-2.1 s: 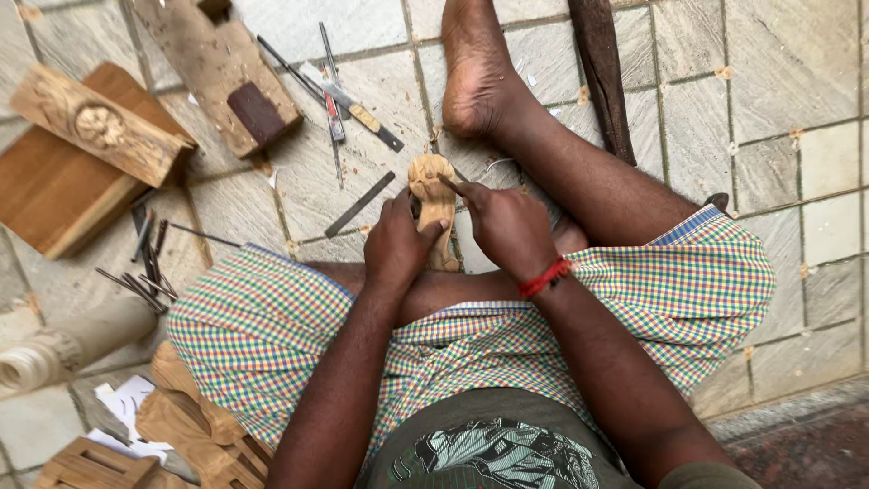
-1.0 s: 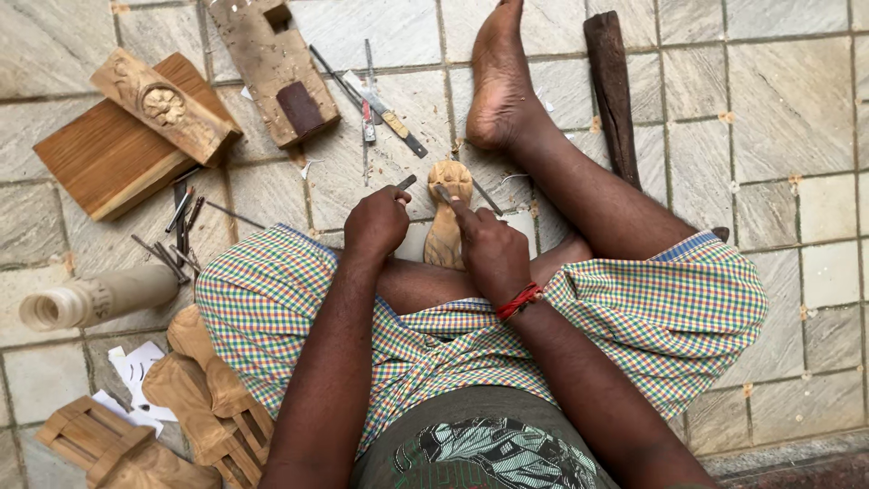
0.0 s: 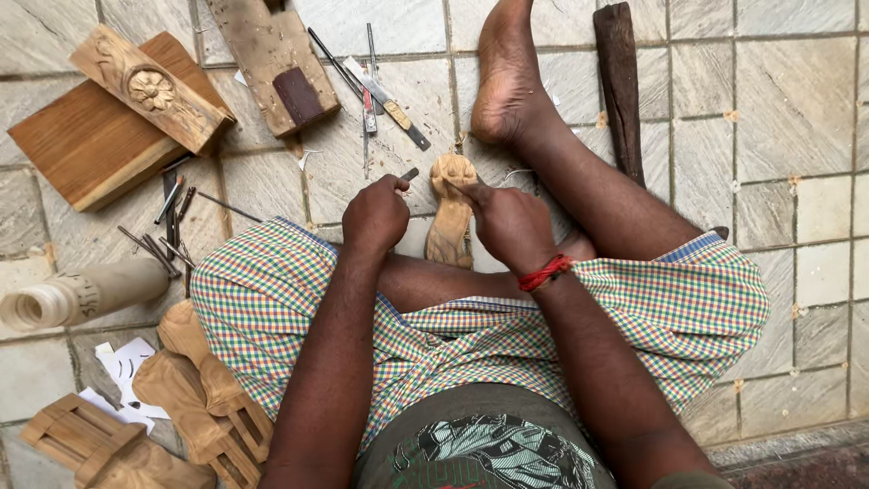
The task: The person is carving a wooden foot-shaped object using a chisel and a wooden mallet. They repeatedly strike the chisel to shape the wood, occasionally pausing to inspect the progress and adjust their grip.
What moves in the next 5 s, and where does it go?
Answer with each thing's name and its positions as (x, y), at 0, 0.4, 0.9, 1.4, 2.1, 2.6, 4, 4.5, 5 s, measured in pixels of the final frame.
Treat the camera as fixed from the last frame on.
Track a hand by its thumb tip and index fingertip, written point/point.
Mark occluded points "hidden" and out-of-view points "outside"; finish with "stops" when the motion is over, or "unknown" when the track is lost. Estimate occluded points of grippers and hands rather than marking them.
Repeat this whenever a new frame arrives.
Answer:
carved wooden paw-foot leg: (451, 211) (451, 211) (451, 211) (451, 211) (451, 211) (451, 211) (451, 211) (451, 211) (432, 192)
dark steel carving chisel: (459, 189) (460, 188) (467, 203) (473, 217) (482, 217) (479, 219) (452, 167) (446, 180) (508, 168)
flat grey steel chisel: (401, 181) (402, 182) (401, 182) (403, 181) (404, 177) (402, 178) (399, 173) (378, 194) (364, 187)
left hand: (395, 195)/(403, 187) (395, 191)/(401, 184) (391, 192)/(400, 184) (394, 193)/(401, 185) (394, 193)/(402, 185) (395, 193)/(403, 184) (398, 193)/(405, 184) (413, 193)/(410, 191) (459, 215)/(408, 195)
right hand: (472, 204)/(462, 194) (476, 199)/(467, 188) (479, 216)/(466, 202) (482, 221)/(473, 211) (484, 225)/(479, 210) (482, 226)/(475, 210) (468, 182)/(458, 174) (462, 190)/(451, 180) (513, 188)/(508, 174)

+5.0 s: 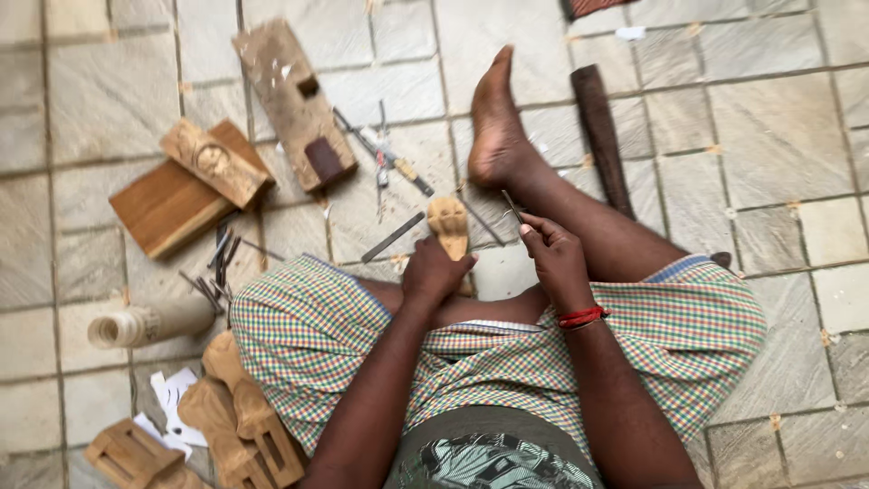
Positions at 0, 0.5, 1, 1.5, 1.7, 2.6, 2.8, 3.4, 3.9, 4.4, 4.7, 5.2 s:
carved wooden paw-foot leg: (451, 238) (446, 235) (453, 233) (446, 242) (446, 242) (446, 242) (446, 242) (446, 242) (446, 243) (448, 238) (451, 231) (464, 226)
dark steel carving chisel: (517, 213) (550, 215) (533, 217) (527, 213) (535, 203) (519, 219) (515, 219) (503, 222) (523, 213) (513, 216) (517, 232) (520, 245)
flat grey steel chisel: (392, 236) (392, 236) (392, 236) (392, 236) (403, 232) (395, 205) (392, 207) (387, 214) (380, 221) stops
left hand: (478, 258)/(434, 244) (456, 245)/(423, 230) (461, 236)/(428, 239) (386, 240)/(381, 235) (392, 242)/(380, 231) (387, 231)/(383, 221) (387, 232)/(379, 221) (372, 232)/(367, 226) (462, 257)/(424, 239) (479, 282)/(426, 240) (462, 274)/(429, 241) (467, 249)/(480, 228)
right hand: (523, 230)/(519, 218) (556, 232)/(556, 214) (545, 231)/(544, 227) (542, 227)/(543, 219) (554, 223)/(554, 208) (541, 233)/(534, 221) (536, 235)/(527, 219) (521, 236)/(520, 230) (523, 219)/(528, 227) (516, 234)/(512, 228) (510, 233)/(520, 244) (503, 260)/(520, 228)

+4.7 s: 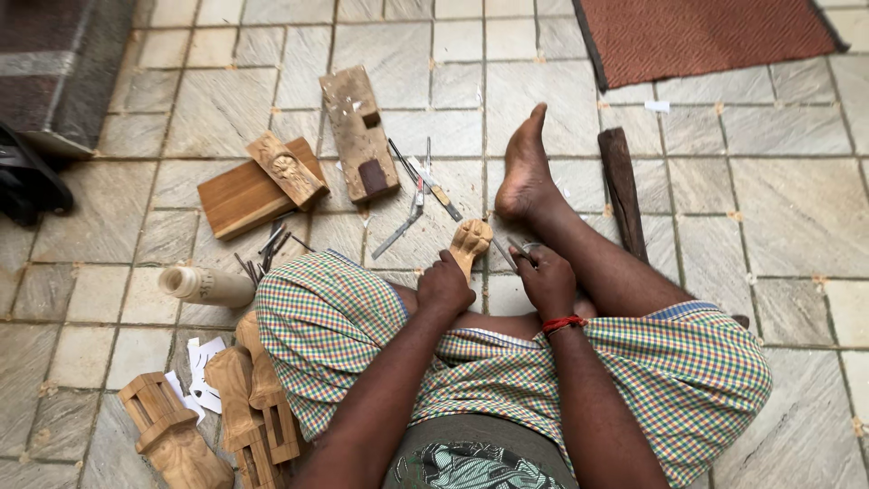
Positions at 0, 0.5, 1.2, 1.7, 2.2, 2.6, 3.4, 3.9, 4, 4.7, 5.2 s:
carved wooden paw-foot leg: (464, 253) (474, 245) (525, 224) (575, 203) (728, 220) (702, 221) (696, 214) (695, 200) (700, 198) (701, 204) (685, 194)
dark steel carving chisel: (520, 251) (522, 264) (554, 250) (599, 241) (744, 267) (718, 262) (716, 255) (713, 240) (721, 238) (723, 246) (716, 241)
notched wooden block: (358, 134) (358, 134) (358, 134) (358, 134) (358, 134) (355, 129) (391, 143) (479, 260) (472, 259) (446, 267) (446, 265)
folded maroon sandpaper: (372, 177) (372, 177) (368, 177) (415, 163) (498, 170) stops
left hand: (468, 291)/(441, 257) (473, 263)/(486, 246) (381, 205)/(360, 174) (427, 194)/(417, 146) (372, 218)/(385, 206) (347, 203)/(394, 180) (394, 186)/(436, 162) (505, 282)/(502, 200) (504, 288)/(505, 207) (455, 296)/(470, 230) (459, 287)/(459, 227)
right hand: (512, 250)/(522, 264) (503, 274)/(524, 250) (527, 255)/(522, 257) (574, 244)/(559, 236) (707, 251)/(691, 258) (701, 241)/(682, 242) (692, 240)/(678, 248) (687, 221)/(678, 228) (690, 220)/(680, 227) (693, 228)/(681, 237) (681, 231)/(669, 231)

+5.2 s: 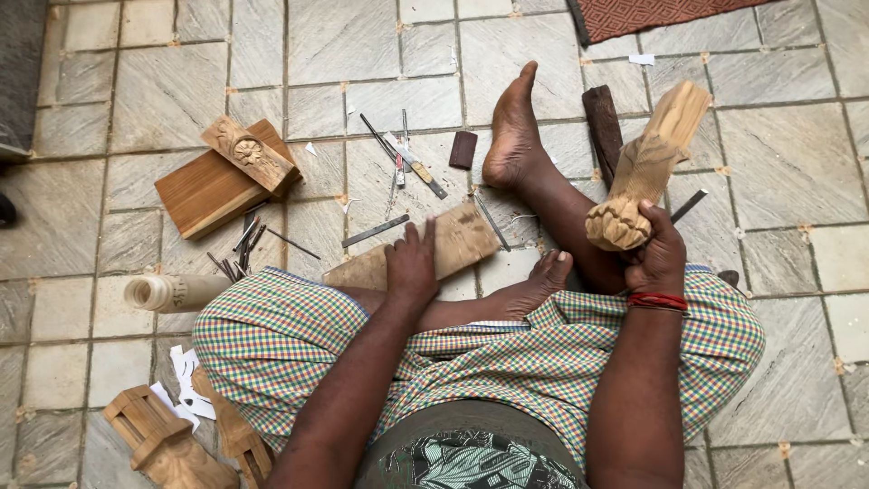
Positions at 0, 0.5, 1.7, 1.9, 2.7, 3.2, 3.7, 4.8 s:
carved wooden paw-foot leg: (649, 166) (539, 182) (430, 171) (431, 170) (443, 172) (448, 189) stops
dark steel carving chisel: (682, 211) hidden hidden (544, 209) (573, 227) (558, 224) (781, 301) (817, 278)
notched wooden block: (414, 255) (382, 224) (372, 224) stops
left hand: (430, 277)/(426, 214) (423, 238)/(358, 196) (426, 238)/(425, 199) (434, 234)/(429, 193) (472, 226)/(420, 188) (398, 226)/(380, 208) (234, 322)/(241, 306) (344, 314)/(332, 307)
right hand: (648, 203)/(636, 205) (542, 224)/(535, 228) (502, 183)/(496, 188) (545, 209)/(524, 210) (575, 220)/(548, 219) (567, 230)/(542, 223) (786, 284)/(778, 276) (775, 252)/(758, 251)

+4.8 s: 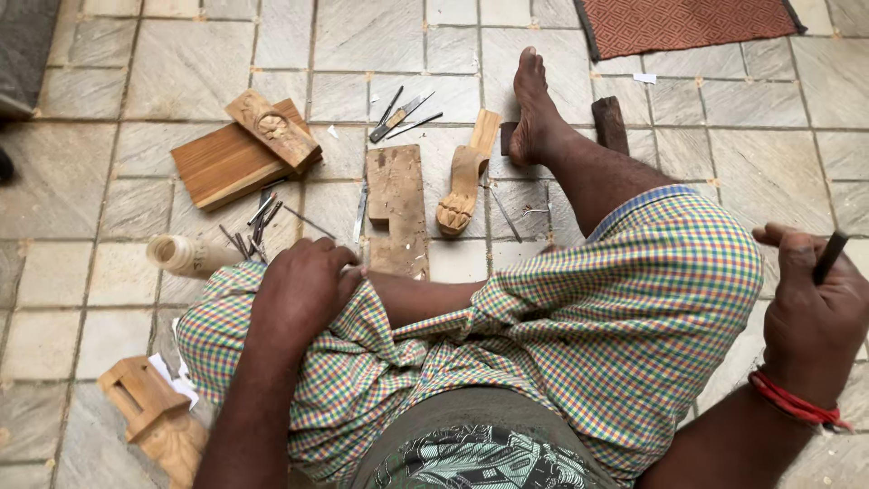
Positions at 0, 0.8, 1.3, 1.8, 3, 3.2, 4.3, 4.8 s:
dark steel carving chisel: (828, 258) (845, 269) (674, 249) (547, 235) (557, 222) (550, 222) (542, 249) (534, 238)
left hand: (361, 274)/(348, 267) (407, 282)/(397, 266) (428, 250)/(421, 233) (420, 234)/(418, 215) (427, 227)/(422, 218) (418, 228)/(418, 210) (472, 239)/(442, 205) (451, 239)/(431, 212)
right hand: (793, 232)/(772, 235) (798, 276)/(833, 302) (649, 242)/(639, 226) (556, 246)/(546, 229) (563, 234)/(544, 224) (555, 241)/(543, 224) (544, 245)/(536, 233) (537, 241)/(528, 234)

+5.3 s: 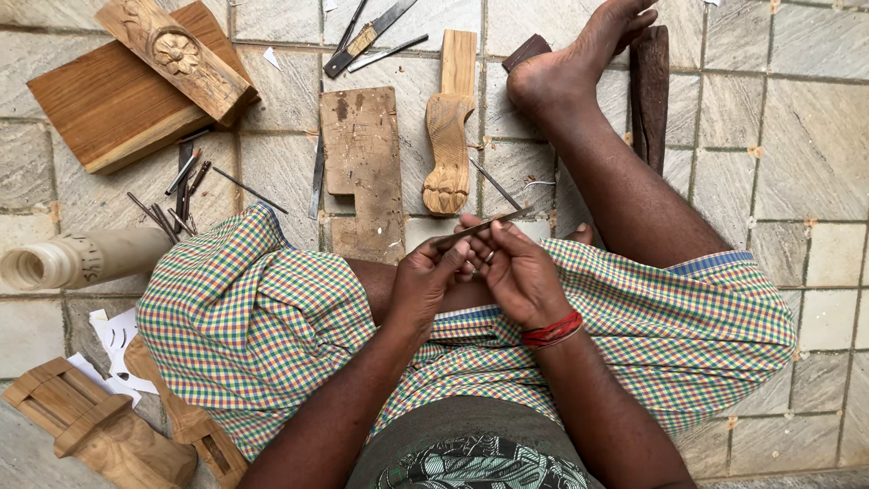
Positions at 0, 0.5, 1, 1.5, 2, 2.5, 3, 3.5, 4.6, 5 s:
dark steel carving chisel: (482, 227) (549, 202) (544, 194) (621, 226) (702, 259) (788, 293) hidden hidden (466, 236) (390, 180)
left hand: (463, 246)/(468, 242) (453, 244)/(452, 234) (416, 228)/(415, 213) (159, 269)/(189, 243) (355, 132)/(250, 74) (271, 391)/(224, 388) (299, 257)/(259, 253) (383, 233)/(359, 233) (440, 241)/(450, 220) (412, 179)/(405, 175)
right hand: (501, 223)/(486, 225) (542, 212)/(535, 211) (544, 211)/(532, 201) (672, 106)/(645, 97) (635, 31)/(629, 44) (736, 300)/(728, 294) (860, 336)/(820, 319) outside (476, 234)/(470, 228) (635, 120)/(673, 103)

